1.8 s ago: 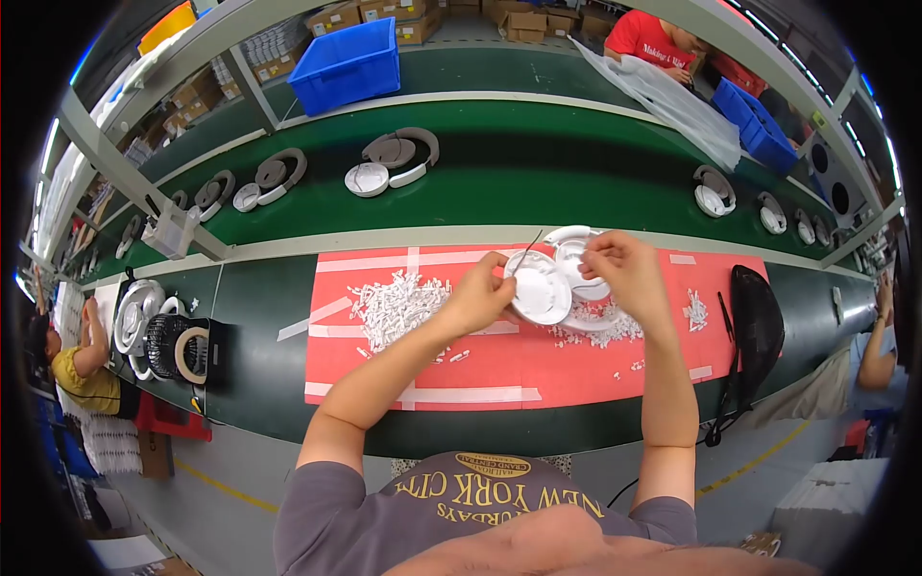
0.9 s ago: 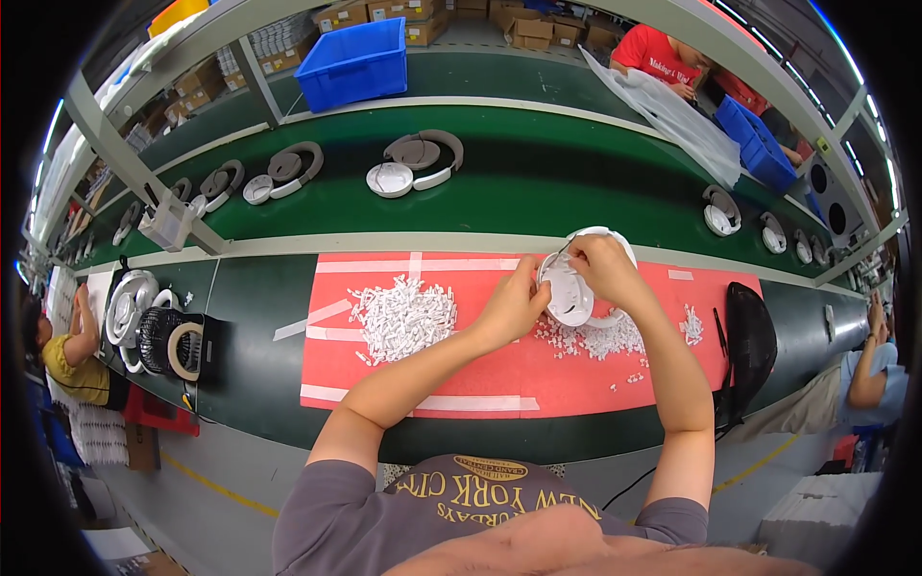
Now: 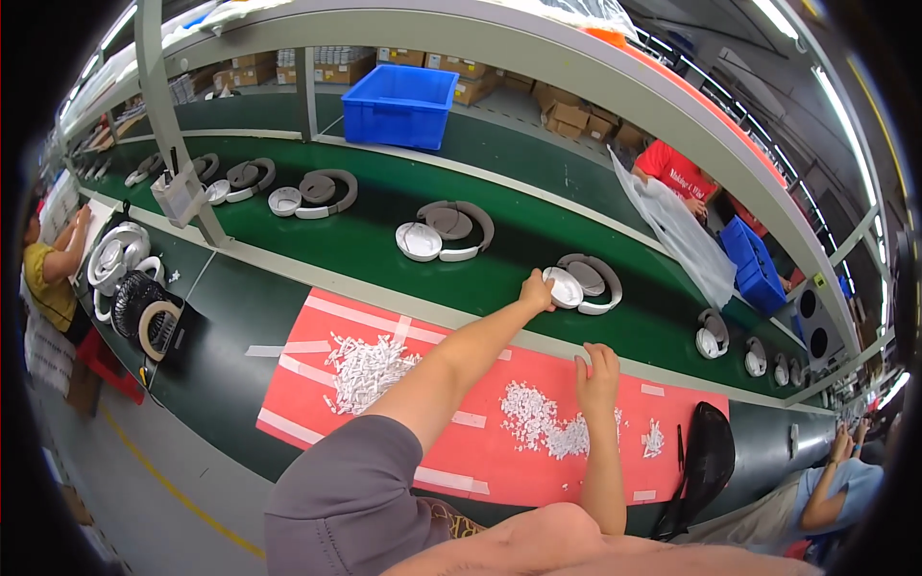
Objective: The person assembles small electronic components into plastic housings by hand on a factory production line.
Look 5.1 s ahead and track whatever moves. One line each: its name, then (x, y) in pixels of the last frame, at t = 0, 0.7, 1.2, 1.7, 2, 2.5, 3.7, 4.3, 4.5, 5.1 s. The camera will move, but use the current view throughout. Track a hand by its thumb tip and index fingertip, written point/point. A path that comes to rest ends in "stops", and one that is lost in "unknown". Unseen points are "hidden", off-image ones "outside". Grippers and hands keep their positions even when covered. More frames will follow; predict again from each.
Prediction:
white headphones: (582, 284) (685, 323) stops
white headphones: (445, 230) (527, 401) (506, 448) (525, 456) (527, 449) (536, 436) (542, 428) (564, 392) (563, 370) (571, 376)
left hand: (554, 282)/(545, 279) (475, 398)/(486, 401) (443, 383)/(447, 378) (535, 418)/(541, 410) (541, 405)/(542, 400) (563, 380)/(561, 374) (564, 371)/(561, 366) (505, 348)/(503, 350) (514, 368)/(508, 362) (521, 371)/(513, 367)
right hand: (580, 362)/(587, 347) (563, 411)/(569, 390) (524, 475)/(555, 454) (547, 429)/(547, 424) (560, 410)/(560, 406) (583, 394)/(576, 383) (605, 391)/(602, 382) (632, 390)/(632, 389) (607, 358)/(604, 358) (551, 357)/(553, 354)

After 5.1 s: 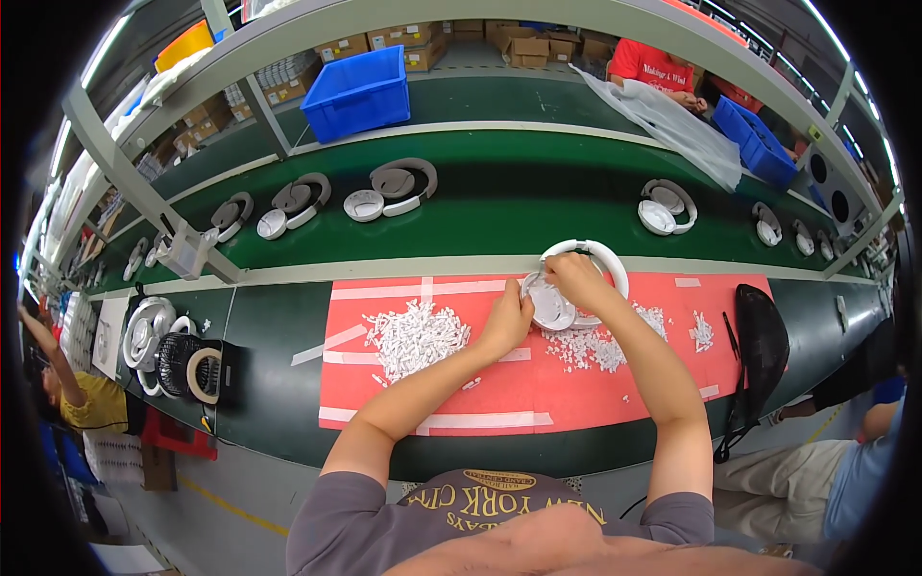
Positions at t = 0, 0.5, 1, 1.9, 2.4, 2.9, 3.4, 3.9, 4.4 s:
white headphones: (573, 288) (574, 289) (566, 263) (669, 197) stops
white headphones: (390, 190) (390, 190) (390, 190) (473, 236) (522, 342) (542, 361) (564, 357) (569, 348) (576, 347)
left hand: (527, 297)/(518, 296) (531, 299)/(521, 299) (515, 261)/(508, 264) (475, 283)/(483, 277) (466, 385)/(465, 376) (521, 371)/(526, 359) (546, 304)/(543, 300) (549, 287)/(552, 280) (562, 283)/(563, 278)
right hand: (551, 276)/(553, 272) (552, 279)/(553, 277) (552, 250)/(553, 230) (565, 275)/(575, 255) (560, 366)/(577, 343) (556, 350)/(550, 345) (568, 300)/(564, 300) (579, 286)/(571, 278) (586, 288)/(577, 279)

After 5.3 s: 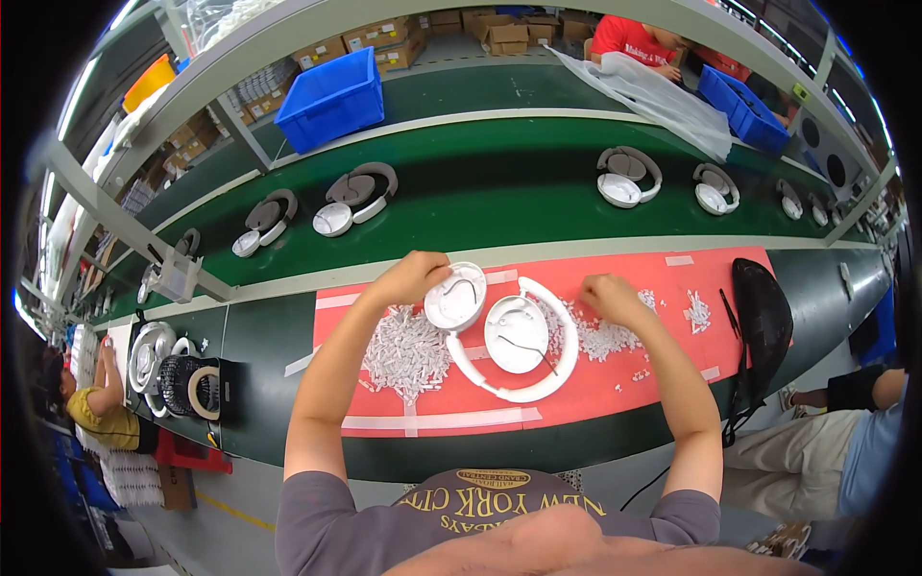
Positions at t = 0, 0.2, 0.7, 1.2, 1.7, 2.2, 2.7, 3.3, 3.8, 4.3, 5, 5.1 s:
white headphones: (504, 330) (538, 312) (550, 279) (549, 279) (552, 280) (560, 280) (548, 206) (633, 177) stops
white headphones: (356, 197) (356, 197) (356, 197) (356, 197) (356, 197) (356, 197) (356, 197) (391, 203) (406, 365) (391, 390) (475, 372) (482, 369)
left hand: (449, 269)/(445, 273) (469, 287)/(469, 287) (502, 288)/(496, 294) (503, 291)/(495, 298) (501, 291)/(493, 296) (507, 293)/(500, 299) (500, 221)/(501, 228) (422, 231)/(421, 232) (373, 317)/(377, 305) (385, 310)/(386, 310) (474, 301)/(470, 301) (479, 299)/(475, 299)
right hand: (587, 297)/(592, 295) (598, 251)/(596, 248) (543, 259)/(542, 257) (528, 271)/(531, 268) (532, 269)/(528, 266) (539, 273)/(535, 269) (539, 248)/(539, 228) (536, 285)/(537, 272) (502, 377)/(521, 354) (505, 366)/(505, 352) (502, 293)/(500, 288) (503, 301)/(499, 293)

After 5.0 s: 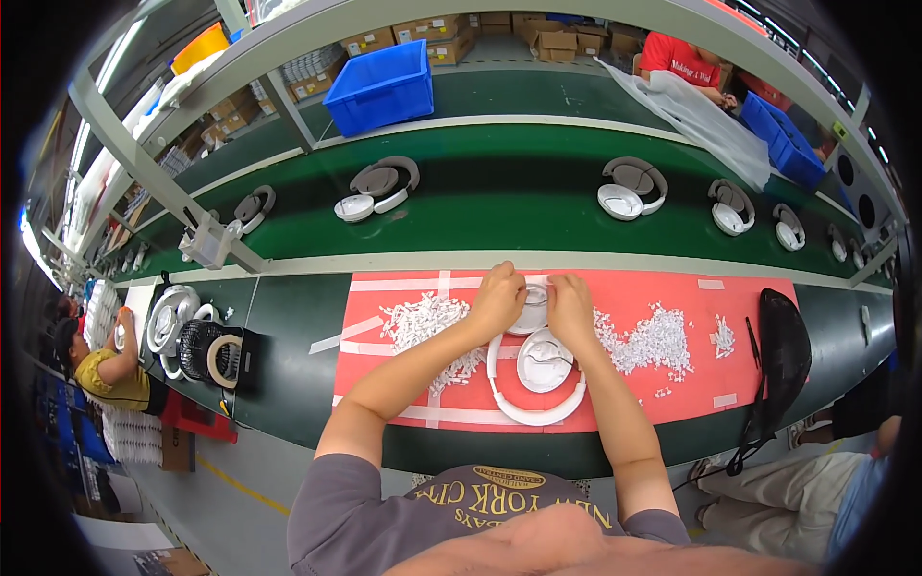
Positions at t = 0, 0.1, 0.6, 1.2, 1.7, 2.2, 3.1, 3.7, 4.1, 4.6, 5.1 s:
white headphones: (537, 353) (541, 352) (558, 339) (584, 335) (592, 338) (593, 340) (572, 337) (577, 284) stops
left hand: (525, 292)/(521, 292) (529, 291)/(525, 291) (541, 280)/(540, 271) (545, 285)/(550, 283) (546, 289)/(552, 282) (552, 285)/(554, 281) (530, 274)/(525, 271) (534, 284)/(534, 281) (553, 291)/(546, 290) stops
right hand: (554, 287)/(552, 282) (552, 296)/(548, 288) (564, 290)/(557, 281) (574, 285)/(568, 278) (576, 288)/(569, 279) (579, 287)/(571, 279) (630, 298)/(626, 293) (650, 255)/(648, 253) (589, 274)/(590, 273) (584, 267)/(583, 264) (575, 265)/(575, 259)

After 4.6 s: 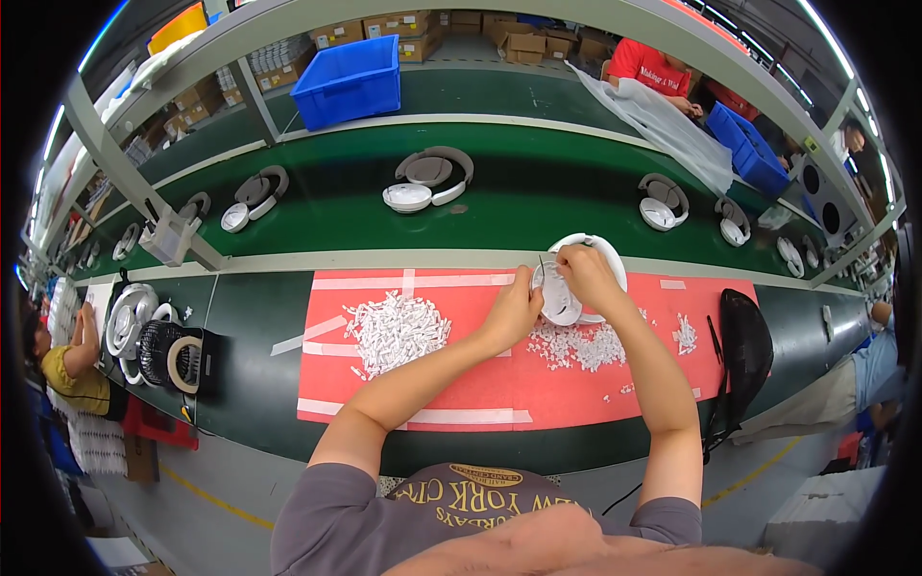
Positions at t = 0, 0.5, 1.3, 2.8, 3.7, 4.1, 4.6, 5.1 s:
white headphones: (581, 281) (575, 281) (507, 194) (673, 223) stops
white headphones: (428, 179) (428, 179) (428, 179) (534, 361) (528, 368) (528, 368) (535, 358) (539, 354)
left hand: (539, 289)/(531, 286) (535, 287)/(526, 284) (437, 210)/(425, 202) (417, 289)/(422, 266) (453, 306)/(455, 299) (500, 334)/(501, 328) (527, 294)/(525, 292) (536, 288)/(536, 280)
right hand: (566, 268)/(565, 265) (556, 266)/(556, 260) (522, 227)/(523, 210) (566, 370)/(566, 355) (559, 354)/(565, 338) (517, 332)/(519, 328) (555, 300)/(553, 287) (560, 299)/(555, 288)

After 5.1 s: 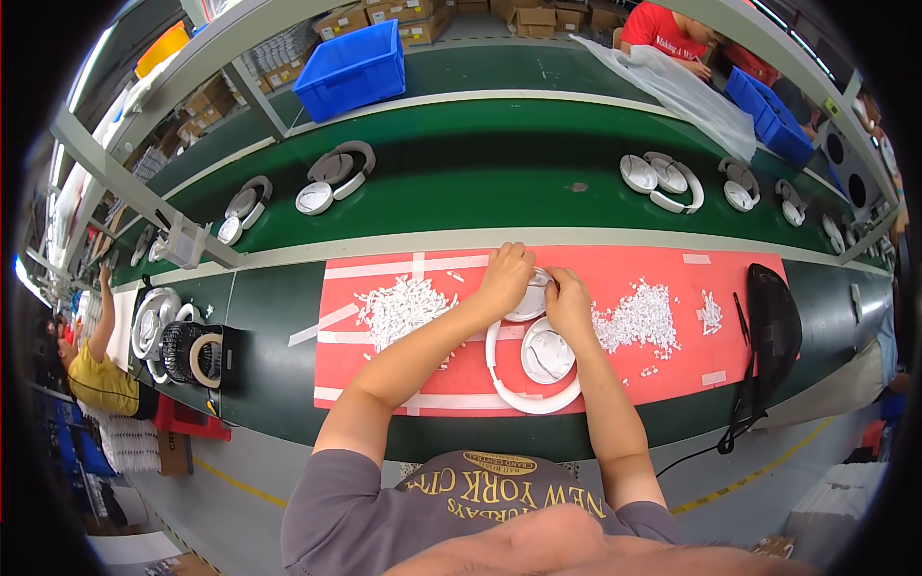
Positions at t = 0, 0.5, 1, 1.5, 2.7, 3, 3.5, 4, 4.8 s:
white headphones: (534, 343) (536, 341) (507, 338) (552, 289) (556, 288) (556, 287) (549, 287) (553, 243) (542, 153)
white headphones: (336, 177) (336, 177) (336, 177) (336, 177) (336, 177) (336, 177) (336, 177) (336, 177) (417, 163)
left hand: (528, 271)/(527, 264) (518, 273)/(515, 270) (455, 273)/(454, 272) (497, 283)/(489, 285) (506, 279)/(494, 279) (503, 277)/(491, 279) (497, 274)/(485, 278) (492, 233)/(486, 242) (430, 184)/(431, 181)
right hand: (553, 283)/(548, 271) (603, 283)/(603, 274) (605, 296)/(602, 294) (560, 269)/(559, 263) (545, 265)/(545, 260) (545, 260)/(546, 258) (539, 257)/(537, 251) (533, 217)/(532, 201) (515, 260)/(520, 243)

